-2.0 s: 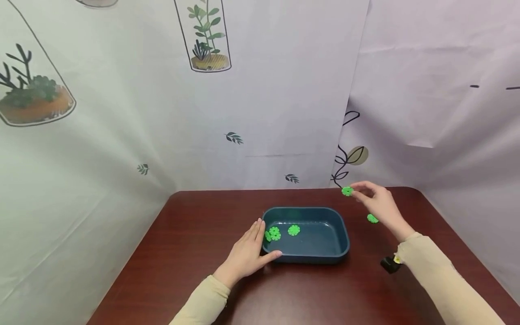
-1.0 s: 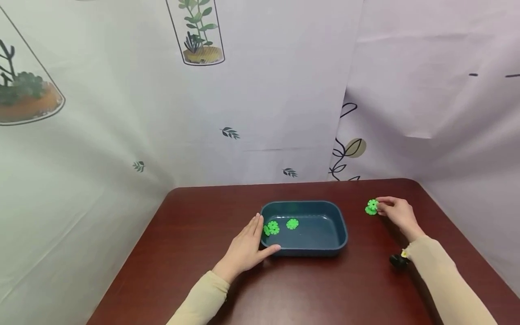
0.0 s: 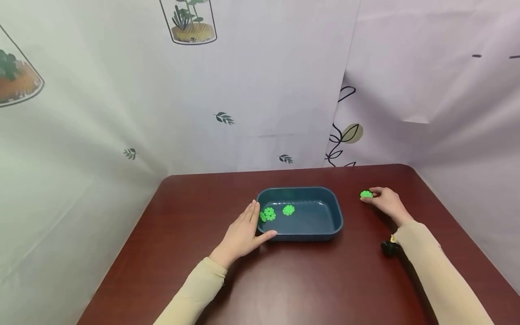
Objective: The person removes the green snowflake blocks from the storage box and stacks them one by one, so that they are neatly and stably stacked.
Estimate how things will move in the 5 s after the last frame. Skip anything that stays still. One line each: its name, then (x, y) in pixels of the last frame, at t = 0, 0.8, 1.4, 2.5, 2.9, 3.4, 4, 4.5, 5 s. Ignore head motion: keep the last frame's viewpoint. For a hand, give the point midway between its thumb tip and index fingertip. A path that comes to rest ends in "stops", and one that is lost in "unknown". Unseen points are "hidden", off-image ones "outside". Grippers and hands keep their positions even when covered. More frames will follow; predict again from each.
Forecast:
right hand: (366, 195) (365, 194) (347, 171) (285, 191) (284, 206) (283, 211) (282, 215) (282, 215) (284, 208)

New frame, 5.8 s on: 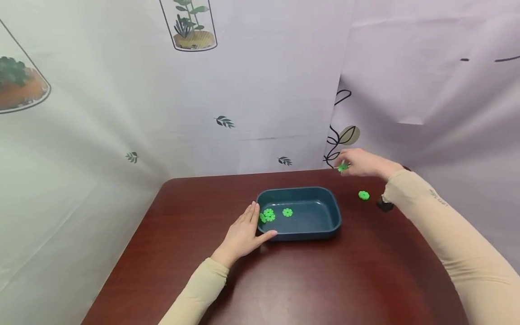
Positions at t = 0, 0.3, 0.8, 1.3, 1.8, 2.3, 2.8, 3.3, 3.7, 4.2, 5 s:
green snowflake block: (343, 167) (361, 169) (364, 183) (363, 192) (363, 193) stops
right hand: (336, 172) (356, 172) (361, 186) (361, 192) (361, 194) (361, 195) (361, 196) (360, 196) (355, 189) (323, 179) (289, 206)

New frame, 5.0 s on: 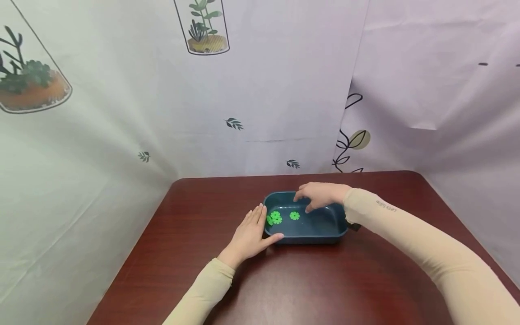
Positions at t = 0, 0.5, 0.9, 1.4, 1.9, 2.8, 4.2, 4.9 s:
green snowflake block: (294, 216) (294, 216) (295, 216) (294, 218) (295, 217) (306, 205) (366, 169) (374, 193)
right hand: (297, 208) (294, 218) (293, 220) (293, 222) (293, 221) (301, 206) (366, 166) (376, 190)

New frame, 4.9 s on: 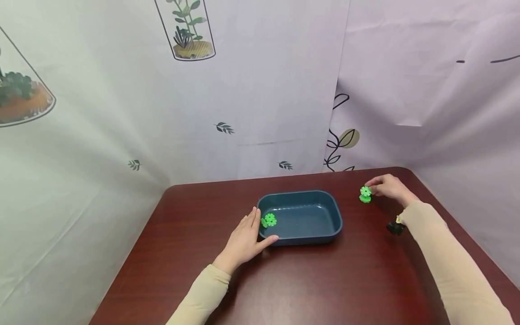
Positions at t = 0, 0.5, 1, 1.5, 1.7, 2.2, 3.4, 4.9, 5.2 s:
right hand: (368, 189) (368, 193) (370, 192) (366, 201) (364, 201) (363, 201) (364, 201) (335, 172) (308, 175)

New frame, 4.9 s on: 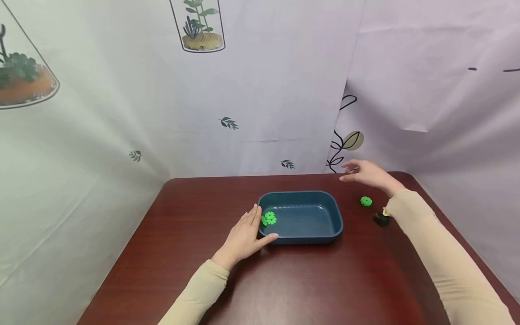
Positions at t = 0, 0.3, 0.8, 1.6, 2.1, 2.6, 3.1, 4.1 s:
green snowflake block: (270, 216) (270, 216) (270, 216) (270, 216) (269, 217) (269, 221) (276, 219) (299, 189)
right hand: (339, 173) (313, 175) (285, 195) (264, 217) (263, 224) (265, 227) (272, 225) (293, 194)

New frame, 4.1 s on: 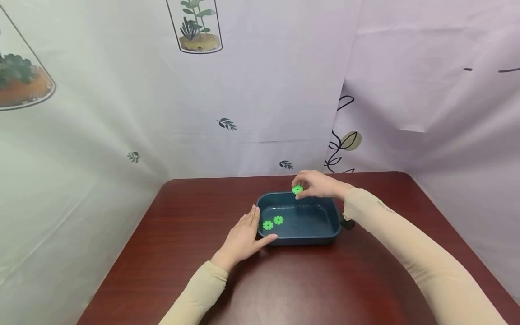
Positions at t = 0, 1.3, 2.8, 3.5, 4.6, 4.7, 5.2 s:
green snowflake block: (297, 190) (363, 179) (364, 198) stops
right hand: (292, 195) (360, 180) (362, 199) stops

